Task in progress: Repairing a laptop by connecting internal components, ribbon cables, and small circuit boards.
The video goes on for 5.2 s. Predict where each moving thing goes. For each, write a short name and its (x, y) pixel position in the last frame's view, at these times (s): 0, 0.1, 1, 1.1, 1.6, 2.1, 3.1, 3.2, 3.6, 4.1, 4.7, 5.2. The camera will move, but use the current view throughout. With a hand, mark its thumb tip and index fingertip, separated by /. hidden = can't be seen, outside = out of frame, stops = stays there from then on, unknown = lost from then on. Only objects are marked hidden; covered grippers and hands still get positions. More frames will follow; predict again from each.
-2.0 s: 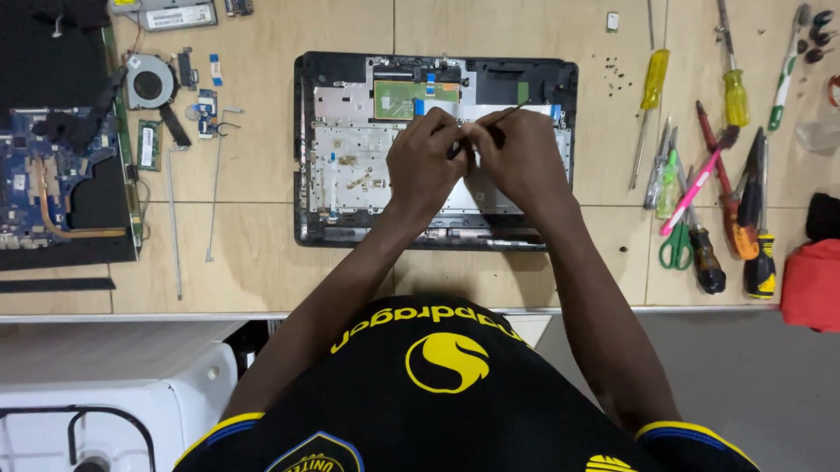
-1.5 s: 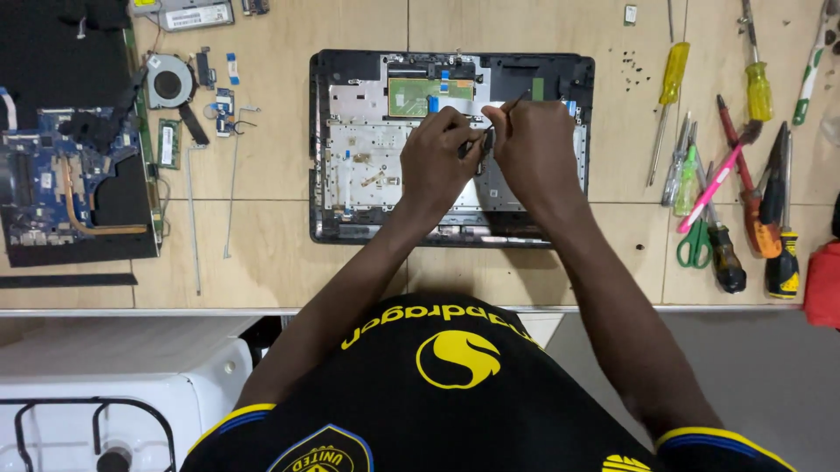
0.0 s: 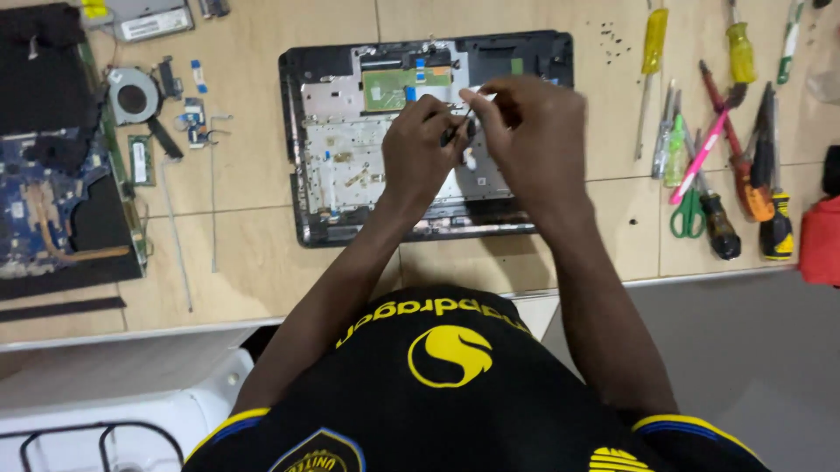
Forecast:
thin metal pry tool: (472, 109) (475, 106) (479, 107) (482, 105) (498, 100) (495, 93) (520, 105) (533, 99) (531, 95) (501, 103) (467, 112) (543, 134)
wide black ribbon cable with blue tip: (453, 132) (454, 133) (443, 135) (443, 136) (452, 134) (444, 138) (440, 140) (441, 141) (440, 139) (450, 142) (446, 148) (450, 129)
left hand: (465, 125)/(456, 125) (469, 121)/(455, 131) (462, 127)/(462, 115) (463, 126)/(465, 113) (459, 130)/(460, 121) (455, 130)/(457, 124) (461, 128)/(459, 120) (459, 128)/(459, 120) (459, 128)/(459, 118) (456, 142)/(464, 127) (454, 139)/(462, 129) (501, 150)/(496, 147)
right hand: (462, 96)/(473, 92) (465, 79)/(481, 87) (495, 102)/(478, 95) (489, 85)/(484, 89) (471, 105)/(483, 135) (466, 116)/(477, 123) (481, 119)/(480, 116) (479, 118)/(479, 119) (478, 110)/(479, 117) (472, 115)/(474, 119) (467, 117)/(485, 127) (543, 140)/(537, 131)

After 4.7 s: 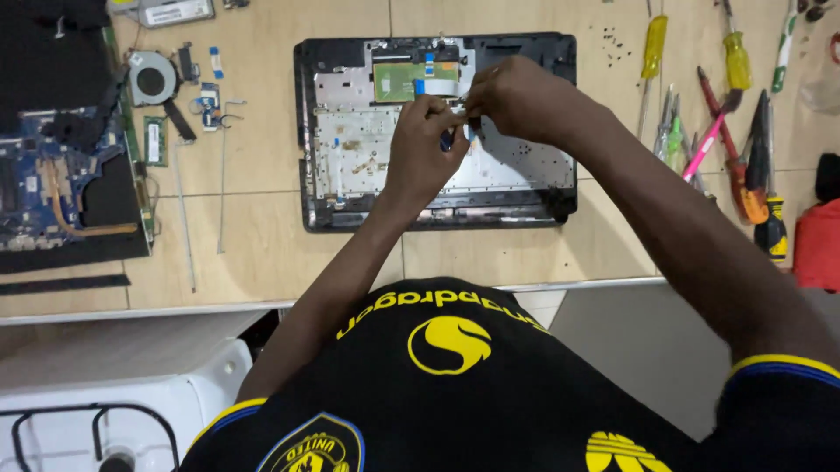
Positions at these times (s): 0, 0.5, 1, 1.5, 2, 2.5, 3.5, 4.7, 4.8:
laptop top case with metal keyboard plate: (437, 134) (437, 134) (437, 134) (437, 134) (438, 109) (447, 87) (456, 82) (472, 81) (462, 82)
thin metal pry tool: (470, 105) (543, 127) (620, 151) (610, 127) (600, 124) stops
wide black ribbon cable with blue tip: (449, 138) (451, 112) (454, 84) stops
left hand: (457, 129)/(465, 120) (502, 137)/(497, 135) (581, 141)/(554, 81) (370, 141)/(353, 119) (311, 153)/(294, 141) (312, 140)/(297, 113) (274, 103)/(303, 100) (315, 149)/(298, 94) (313, 141)/(298, 94)
right hand: (470, 108)/(487, 118) (542, 127)/(537, 120) (616, 173)/(624, 172) (616, 146)/(623, 141) (583, 148)/(591, 124) (571, 124)/(580, 95) (569, 95)/(573, 85) (571, 108)/(592, 81) (567, 101)/(581, 82)

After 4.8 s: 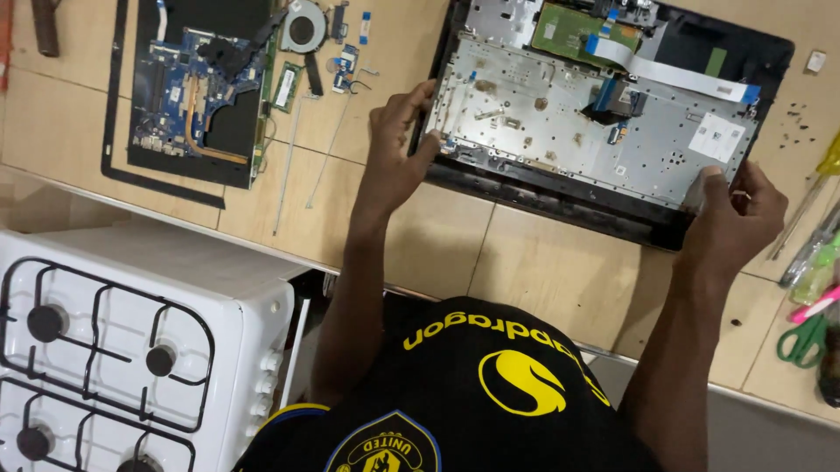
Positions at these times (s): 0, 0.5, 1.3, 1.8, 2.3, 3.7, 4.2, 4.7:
laptop top case with metal keyboard plate: (601, 115) (582, 112) (552, 105) (548, 102) (545, 100) (561, 109) (567, 109) (556, 104)
left hand: (433, 134)/(434, 82) (444, 157)/(417, 104) (429, 160)/(421, 144) (423, 156)/(418, 148) (420, 155)/(417, 140) (424, 157)/(426, 141) (426, 157)/(430, 142) (432, 147)/(428, 148)
right hand: (714, 169)/(739, 154) (707, 161)/(721, 164) (437, 159)/(438, 153) (430, 151)/(428, 143) (438, 148)/(439, 139) (446, 123)/(451, 117) (474, 120)/(460, 119) (740, 233)/(750, 233)

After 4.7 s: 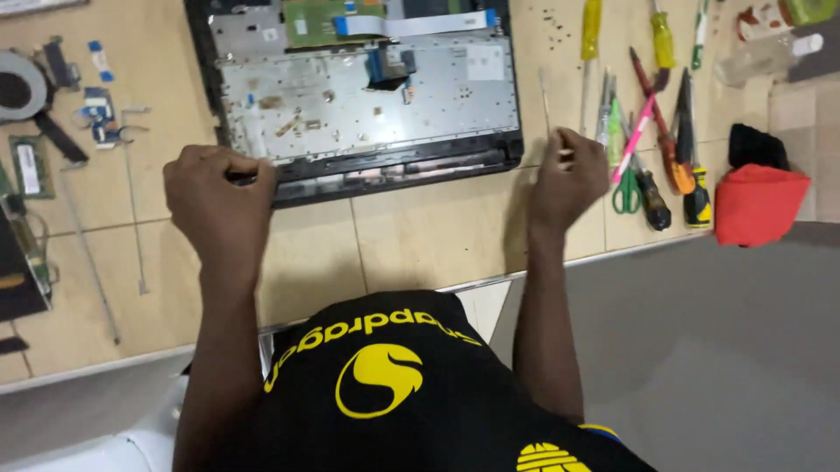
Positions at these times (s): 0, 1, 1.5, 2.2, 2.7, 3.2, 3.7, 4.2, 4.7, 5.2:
laptop top case with metal keyboard plate: (361, 79) (369, 89) (369, 89) (369, 89) (369, 89) (369, 89) (369, 89) (377, 91) (380, 78) (388, 76)
thin metal pry tool: (549, 118) (499, 111) (301, 164) (279, 164) (270, 157) (406, 140) (517, 125) (527, 127) (533, 132) (535, 133)
left hand: (259, 169)/(254, 172) (493, 74)/(497, 79) (235, 164)/(235, 164) (231, 176)/(243, 177) (245, 173)/(240, 144) (331, 127)/(322, 121) (505, 136)/(509, 114) (459, 131)/(456, 115) (489, 113)/(491, 67) (447, 126)/(445, 74)
right hand: (555, 135)/(560, 132) (513, 132)/(510, 131) (304, 169)/(293, 162) (280, 168)/(272, 164) (271, 160)/(270, 156) (343, 146)/(337, 133) (516, 135)/(526, 128) (509, 131)/(520, 127) (512, 133)/(515, 126) (517, 131)/(519, 126)

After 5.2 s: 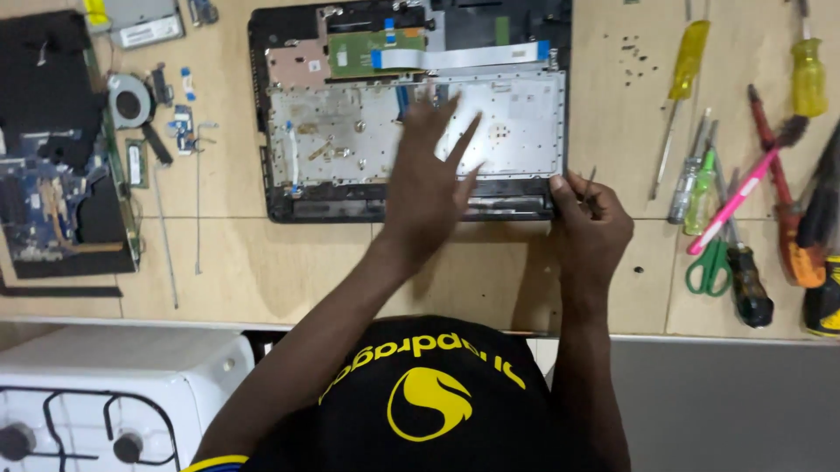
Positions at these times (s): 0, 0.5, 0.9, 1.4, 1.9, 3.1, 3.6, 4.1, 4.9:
thin metal pry tool: (588, 182) (586, 181) (588, 180) (587, 179) (585, 181) (571, 132) hidden hidden (612, 132)
wide black ribbon cable with blue tip: (408, 101) (411, 130) (407, 130) (414, 102) (394, 117) stops
left hand: (482, 164)/(478, 111) (400, 144)/(400, 122) (395, 142)/(403, 129) (390, 108)/(376, 74) (428, 143)/(427, 123) (302, 159)/(271, 142) (254, 160)/(270, 134) (258, 167)/(269, 139) (238, 155)/(252, 133)
right hand: (559, 180)/(568, 172) (552, 178)/(563, 169) (551, 174)/(565, 172) (552, 176)/(560, 169) (550, 175)/(559, 169) (509, 144)/(547, 150) (576, 109)/(577, 157) (573, 109)/(572, 101) (568, 131)/(562, 106)

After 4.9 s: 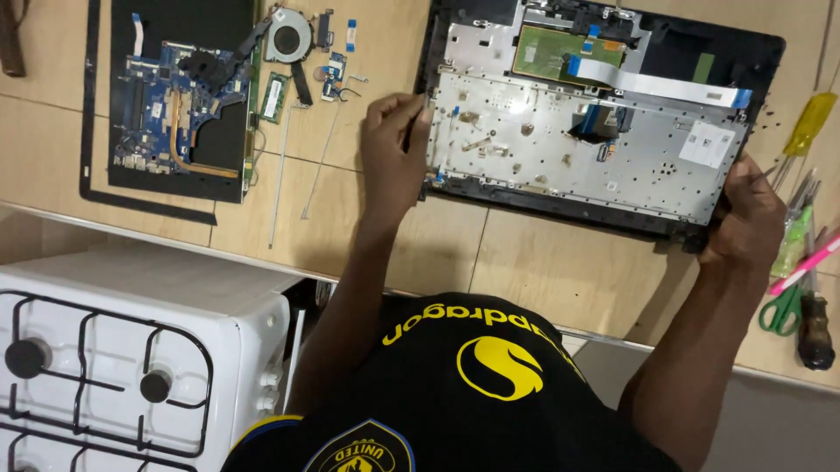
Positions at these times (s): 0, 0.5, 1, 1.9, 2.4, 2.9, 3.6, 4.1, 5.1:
laptop top case with metal keyboard plate: (593, 121) (580, 122) (571, 123) (543, 126) stops
thin metal pry tool: (772, 170) (753, 171) (742, 164) (707, 167) hidden hidden hidden hidden (568, 53)
white ribbon cable with blue ends: (659, 87) (659, 87) (659, 87) (659, 87) (659, 87) (604, 77) (611, 79) (627, 73) (591, 75)
left hand: (425, 112)/(425, 96) (420, 128)/(411, 109) (416, 119)/(413, 100) (410, 113)/(402, 109) (484, 90)/(479, 75) (533, 79)/(545, 47) (543, 75)/(554, 55) (555, 44)/(557, 31) (538, 67)/(547, 51)
right hand: (735, 161)/(714, 139) (725, 161)/(715, 146) (711, 161)/(715, 144) (687, 162)/(698, 156) (535, 98)/(550, 65) (596, 84)/(598, 68) (592, 84)/(602, 70) (592, 79)/(603, 60) (557, 65)/(560, 67)

